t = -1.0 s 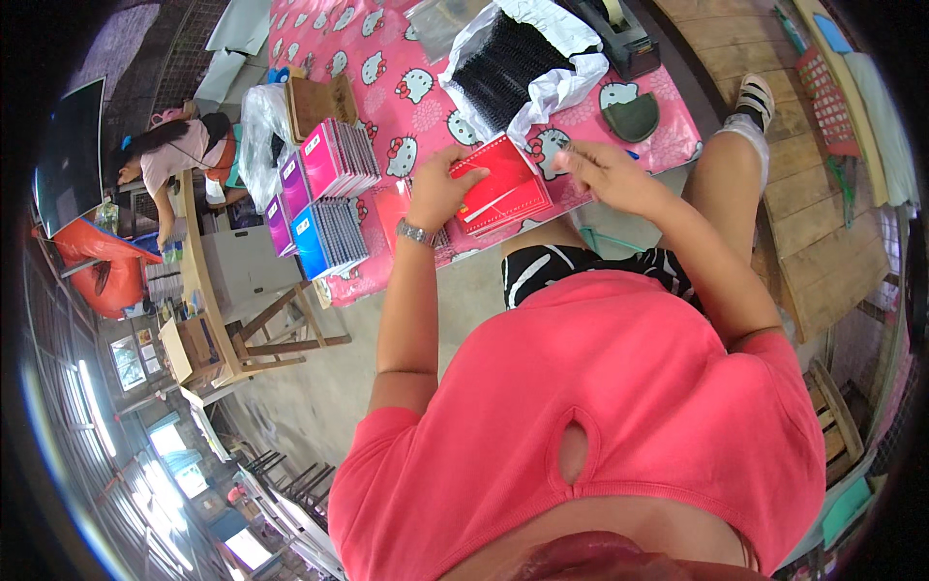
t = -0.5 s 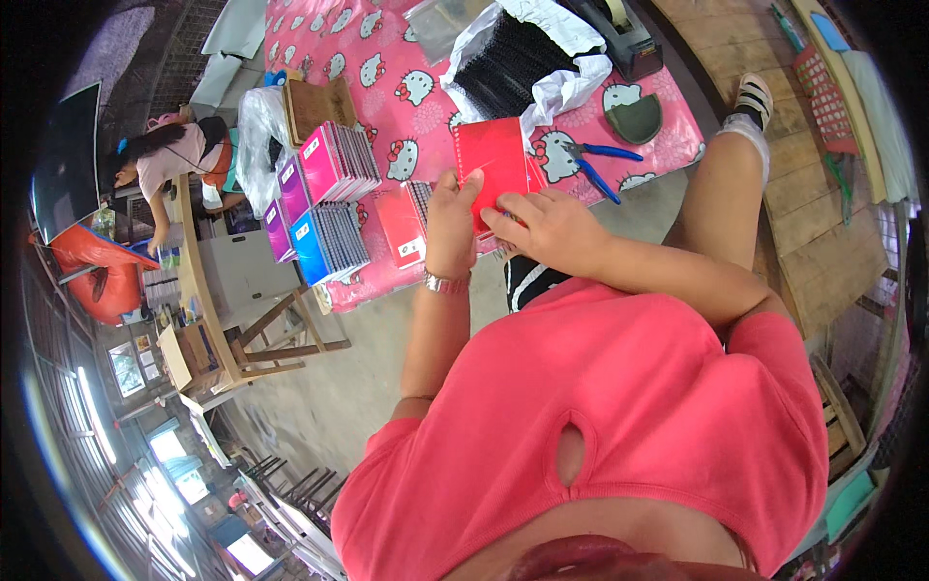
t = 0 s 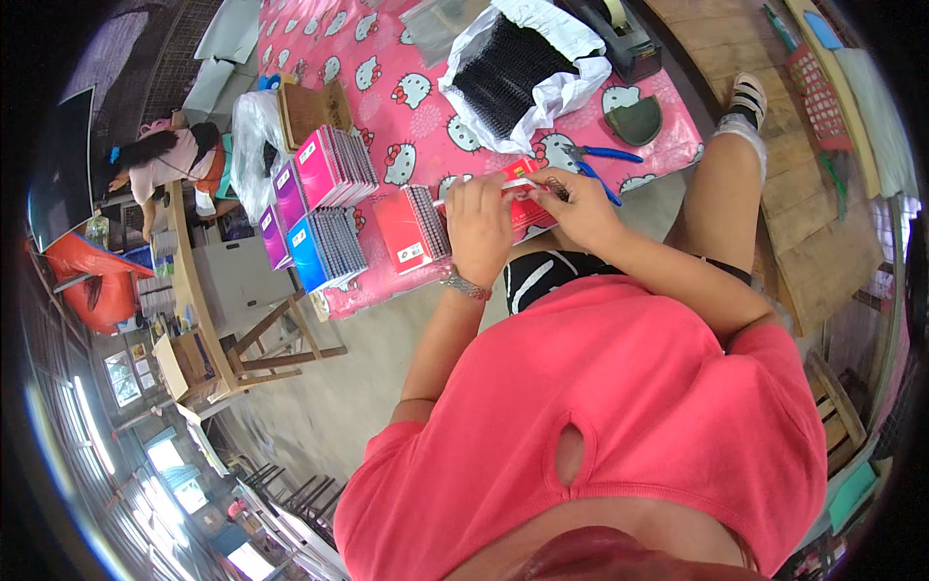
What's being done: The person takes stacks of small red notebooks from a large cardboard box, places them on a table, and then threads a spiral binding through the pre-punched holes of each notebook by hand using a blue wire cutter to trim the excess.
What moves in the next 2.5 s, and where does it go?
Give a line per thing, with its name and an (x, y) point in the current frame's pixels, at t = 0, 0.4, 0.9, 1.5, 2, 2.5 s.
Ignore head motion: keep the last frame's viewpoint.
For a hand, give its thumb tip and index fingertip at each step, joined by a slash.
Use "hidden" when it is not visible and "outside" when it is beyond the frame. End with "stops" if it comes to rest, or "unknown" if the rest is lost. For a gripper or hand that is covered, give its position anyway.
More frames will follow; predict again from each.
small red notebook: (493, 189) (500, 200) (498, 207) (506, 209) (501, 208) (498, 206)
dark green half-round tool: (634, 121) (634, 121) (634, 121) (634, 121) (596, 131) (568, 171)
left hand: (506, 197)/(501, 177) (524, 203)/(518, 189) (527, 208)/(521, 191) (543, 215)/(538, 197) (543, 217)/(539, 203) (539, 209)/(531, 197)
right hand: (533, 199)/(530, 183) (563, 182)/(549, 151) (552, 202)/(535, 192) (554, 207)/(550, 187) (594, 144)/(597, 111) (579, 185)/(553, 165)

